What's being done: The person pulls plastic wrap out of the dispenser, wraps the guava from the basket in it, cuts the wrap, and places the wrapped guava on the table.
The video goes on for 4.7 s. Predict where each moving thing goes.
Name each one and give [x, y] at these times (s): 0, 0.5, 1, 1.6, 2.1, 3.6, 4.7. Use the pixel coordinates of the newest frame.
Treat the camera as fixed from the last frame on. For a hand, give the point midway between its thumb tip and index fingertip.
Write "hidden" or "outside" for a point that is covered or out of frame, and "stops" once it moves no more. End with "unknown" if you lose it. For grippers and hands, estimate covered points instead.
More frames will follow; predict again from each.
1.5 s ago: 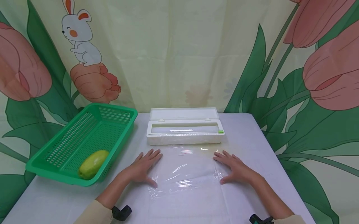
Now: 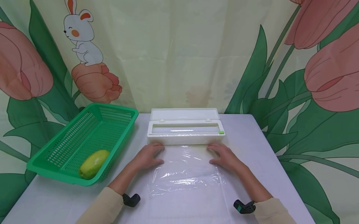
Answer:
left hand: [165, 155] [165, 153] [164, 150] [160, 148] [154, 147] [132, 146] [109, 148]
right hand: [210, 155] [214, 148] [222, 135] [223, 130] stops

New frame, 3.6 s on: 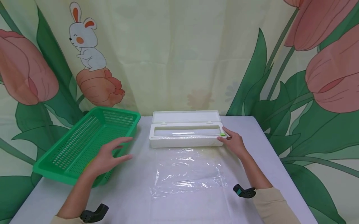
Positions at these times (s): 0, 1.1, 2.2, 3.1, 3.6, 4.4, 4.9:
green guava: [93, 165] [93, 165] [98, 165] [98, 153] [121, 149] [151, 150] [166, 150]
left hand: [133, 148] [112, 150] [106, 160] [104, 151] [126, 146] [156, 147] [171, 147]

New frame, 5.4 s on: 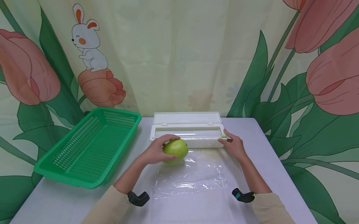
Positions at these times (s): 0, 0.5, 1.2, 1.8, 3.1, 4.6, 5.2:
green guava: [175, 150] [182, 150] [184, 155] [186, 155] [182, 156] stops
left hand: [180, 148] [188, 149] [191, 153] [191, 154] [180, 160] [159, 197] [158, 197]
right hand: [224, 134] [224, 134] [224, 134] [225, 134] [226, 149] [224, 186] [224, 186]

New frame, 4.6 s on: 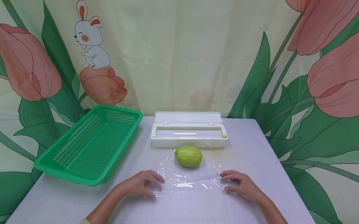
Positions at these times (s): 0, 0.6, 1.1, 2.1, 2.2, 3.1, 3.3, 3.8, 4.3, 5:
clear plastic wrap sheet: [189, 173] [190, 172] [190, 167] [187, 157] [188, 156] [187, 150] [187, 150] [187, 150] [187, 150] [187, 153]
left hand: [159, 196] [158, 195] [158, 180] [159, 155] [159, 154] [157, 138] [157, 137] [159, 139] [160, 145] [163, 150]
right hand: [225, 185] [224, 186] [227, 177] [225, 155] [224, 155] [225, 138] [222, 138] [220, 138] [219, 143] [215, 151]

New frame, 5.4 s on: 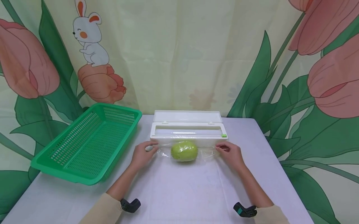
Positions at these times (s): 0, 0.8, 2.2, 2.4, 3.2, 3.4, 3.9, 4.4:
green guava: [184, 151] [184, 150] [185, 150] [185, 148] [186, 143] [186, 141] [186, 136] [185, 135]
clear plastic wrap sheet: [186, 152] [185, 151] [185, 150] [185, 149] [186, 143] [186, 142] [186, 136] [184, 135]
left hand: [160, 146] [181, 152] [182, 150] [181, 148] [182, 143] [182, 143] [181, 137] [172, 135]
right hand: [218, 147] [196, 151] [196, 150] [196, 147] [194, 144] [195, 140] [195, 136] [190, 134]

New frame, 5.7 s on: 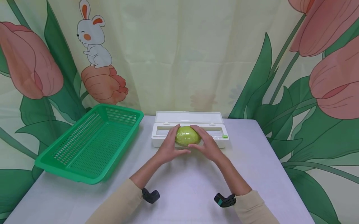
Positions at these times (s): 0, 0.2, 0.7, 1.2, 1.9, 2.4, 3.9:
right hand: [191, 136] [193, 137] [208, 141] [215, 134] [204, 132] [202, 132] [196, 132]

